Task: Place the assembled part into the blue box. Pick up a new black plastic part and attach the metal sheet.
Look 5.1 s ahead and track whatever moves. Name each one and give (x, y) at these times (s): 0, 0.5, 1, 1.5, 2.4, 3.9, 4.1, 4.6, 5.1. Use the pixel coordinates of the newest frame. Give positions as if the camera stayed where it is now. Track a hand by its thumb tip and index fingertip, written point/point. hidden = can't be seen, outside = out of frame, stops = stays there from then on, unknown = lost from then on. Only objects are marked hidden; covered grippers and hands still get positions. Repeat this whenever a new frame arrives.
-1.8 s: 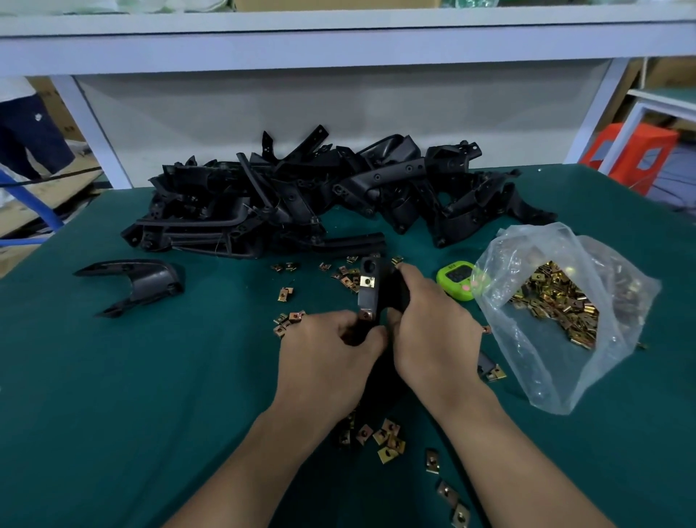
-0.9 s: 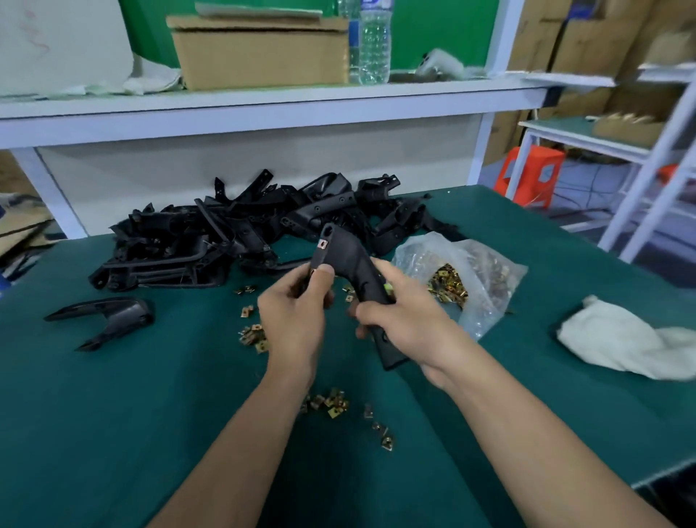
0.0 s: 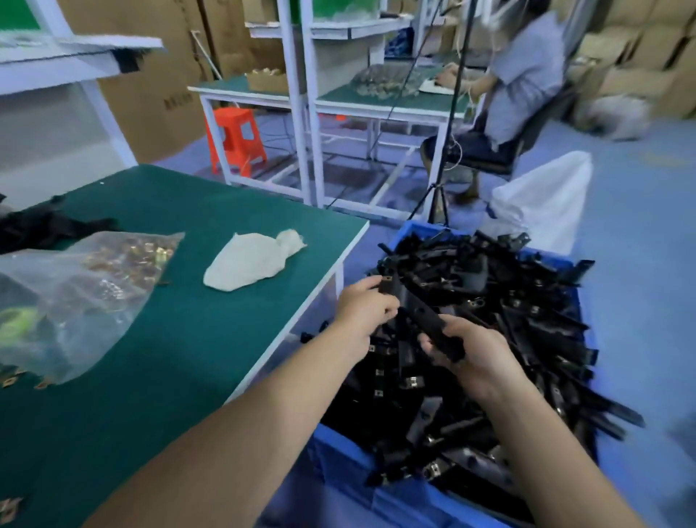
black plastic bracket: (419, 312) (452, 327) (439, 321) hidden hidden hidden hidden hidden hidden
left hand: (399, 308)/(388, 282) (425, 359)/(419, 309) (386, 325)/(413, 316) (94, 233)/(122, 221) outside outside outside outside outside
right hand: (444, 333)/(428, 323) (471, 348)/(465, 340) (449, 319)/(439, 321) (129, 248)/(111, 263) outside outside outside outside outside

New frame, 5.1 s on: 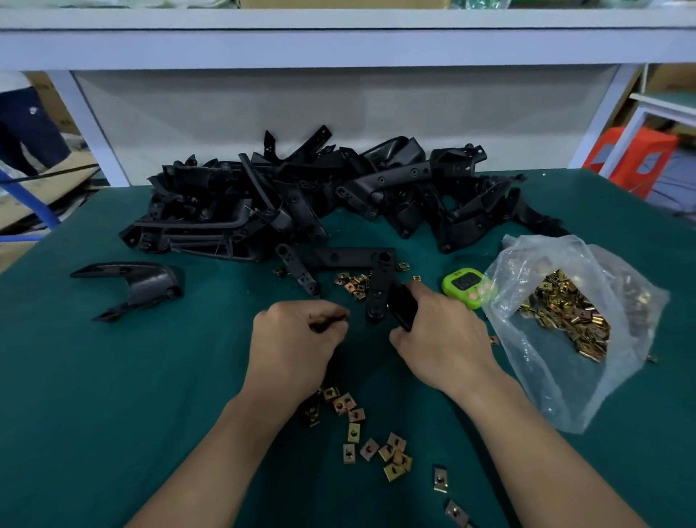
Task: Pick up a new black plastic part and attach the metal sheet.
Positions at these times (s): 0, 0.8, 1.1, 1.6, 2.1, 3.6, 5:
black plastic bracket: (391, 294) (391, 295) (389, 303) (364, 357) stops
brass metal clip: hidden hidden hidden (331, 307) (346, 312) (363, 323) (361, 339)
left hand: (342, 323)/(352, 313) (342, 320)/(349, 307) (338, 313)/(338, 291) (344, 311)/(348, 304) (352, 321)/(363, 295) (355, 320)/(375, 313) (363, 341)/(364, 343)
right hand: (394, 322)/(403, 292) (393, 326)/(401, 297) (390, 327)/(399, 301) (388, 303)/(380, 282) (360, 312)/(351, 322) (360, 334)/(369, 333) (359, 347)/(361, 339)

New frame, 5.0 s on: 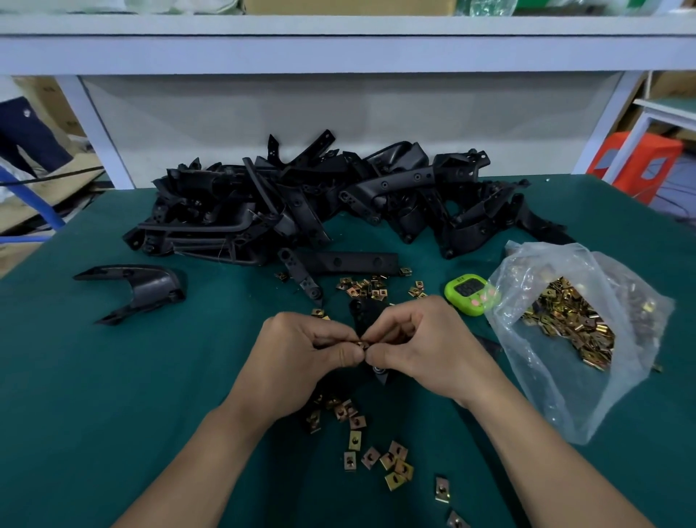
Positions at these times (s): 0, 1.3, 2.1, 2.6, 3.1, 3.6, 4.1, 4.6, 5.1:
black plastic bracket: (368, 316) (382, 304) (376, 307) (372, 317) (375, 312) (390, 293) (386, 297) stops
brass metal clip: (362, 345) (335, 313) (339, 314) (339, 322) (352, 311) (370, 283) (366, 287) stops
left hand: (364, 347)/(366, 349) (328, 311)/(335, 305) (329, 310)/(337, 312) (332, 316)/(337, 319) (342, 303)/(351, 313) (361, 357)/(360, 367) (333, 328)/(342, 305) (333, 324)/(342, 295) (348, 324)/(348, 301)
right hand: (361, 353)/(362, 345) (390, 315)/(403, 305) (383, 323)/(389, 308) (380, 331)/(382, 320) (380, 328)/(386, 325) (393, 309)/(397, 301) (392, 312)/(394, 304) (391, 312)/(397, 309) (391, 315)/(396, 312)

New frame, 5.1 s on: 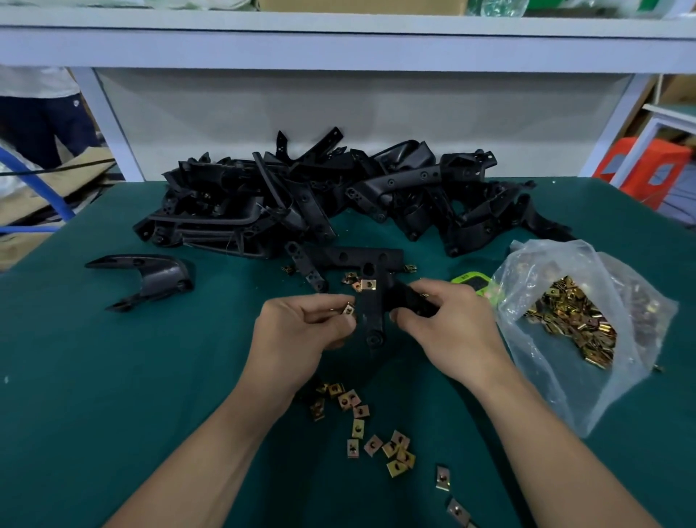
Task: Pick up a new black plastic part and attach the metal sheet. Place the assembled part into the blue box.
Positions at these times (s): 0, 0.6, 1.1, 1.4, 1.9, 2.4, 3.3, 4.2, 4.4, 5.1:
black plastic bracket: (388, 295) (392, 293) (393, 294) (389, 296) (389, 296) (387, 294) (376, 298) (546, 298) outside hidden
brass metal clip: (369, 285) (371, 281) (371, 281) (368, 286) (368, 283) (365, 282) (352, 288) (489, 231) hidden hidden
left hand: (354, 316)/(354, 293) (343, 307)/(350, 304) (330, 295)/(349, 311) (350, 309)/(353, 300) (366, 317)/(361, 307) (362, 325)/(355, 314) (368, 324)/(357, 312) (500, 268)/(509, 282) outside outside
right hand: (396, 309)/(400, 306) (397, 307)/(401, 306) (397, 309)/(402, 307) (394, 311)/(398, 309) (389, 311)/(390, 305) (390, 309)/(388, 296) (378, 312)/(383, 301) (529, 348)/(537, 327) outside unknown

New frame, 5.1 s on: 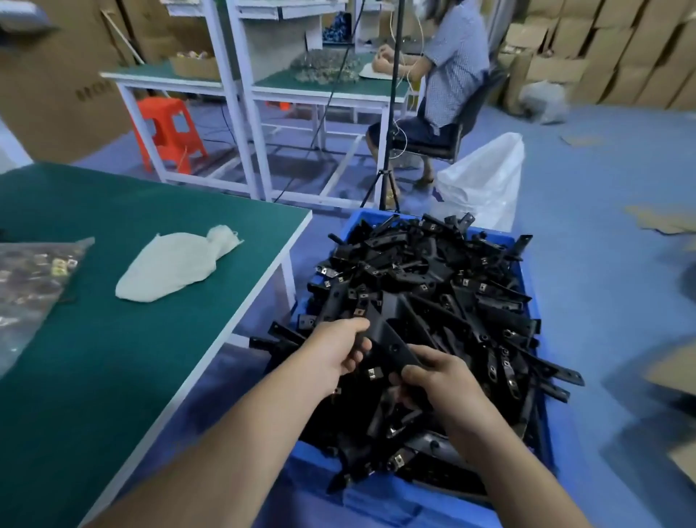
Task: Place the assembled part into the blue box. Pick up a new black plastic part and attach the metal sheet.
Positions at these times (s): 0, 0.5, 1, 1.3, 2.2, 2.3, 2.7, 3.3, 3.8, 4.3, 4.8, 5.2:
black plastic bracket: (389, 343) (393, 307) (393, 307) hidden hidden hidden hidden hidden hidden hidden hidden hidden
left hand: (367, 324)/(369, 333) (369, 312)/(369, 307) (358, 295)/(351, 284) (293, 265)/(294, 261) outside outside outside outside outside outside outside outside
right hand: (402, 374)/(389, 355) (413, 336)/(441, 302) (383, 334)/(398, 299) (314, 321)/(318, 277) outside outside outside outside outside outside outside outside

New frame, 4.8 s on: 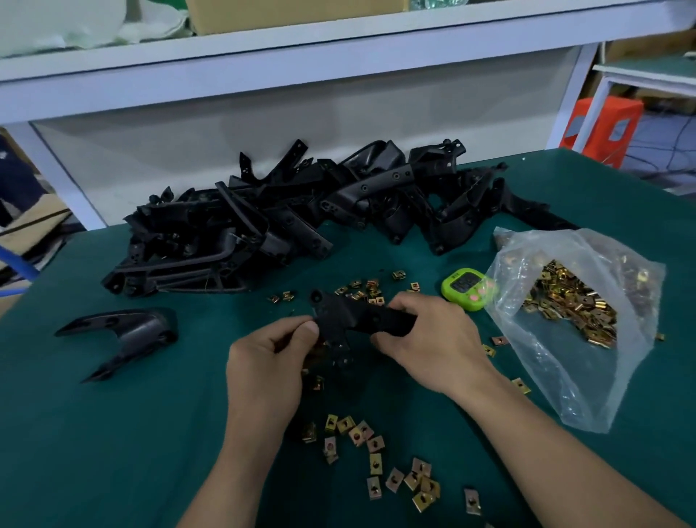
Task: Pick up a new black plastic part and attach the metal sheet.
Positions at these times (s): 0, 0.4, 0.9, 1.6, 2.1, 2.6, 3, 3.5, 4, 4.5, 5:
black plastic bracket: (350, 316) (354, 315) (351, 323) (337, 313) (341, 312) (347, 300) (356, 304) (350, 307) (357, 309) (361, 303) (366, 299)
brass metal clip: (315, 324) (316, 321) (315, 329) (308, 298) (312, 294) (320, 281) (332, 266) (318, 301) (325, 312) (331, 299) (338, 292)
brass metal clip: hidden hidden hidden hidden hidden hidden hidden hidden (319, 339) (328, 337) (342, 354)
left hand: (310, 322)/(318, 315) (310, 326)/(319, 312) (313, 332)/(315, 320) (307, 327)/(305, 298) (337, 358)/(329, 362) (336, 354)/(343, 346) (307, 327)/(301, 289) (312, 342)/(332, 327) (329, 343)/(325, 328) (331, 345)/(333, 336) (341, 354)/(341, 334)
right hand: (374, 334)/(388, 326) (378, 334)/(388, 321) (375, 339)/(372, 315) (356, 333)/(368, 327) (359, 331)/(372, 326) (363, 323)/(376, 324) (355, 333)/(371, 333) (366, 337)/(380, 323) (384, 330)/(391, 326) (390, 328)/(401, 327) (390, 329)/(398, 321)

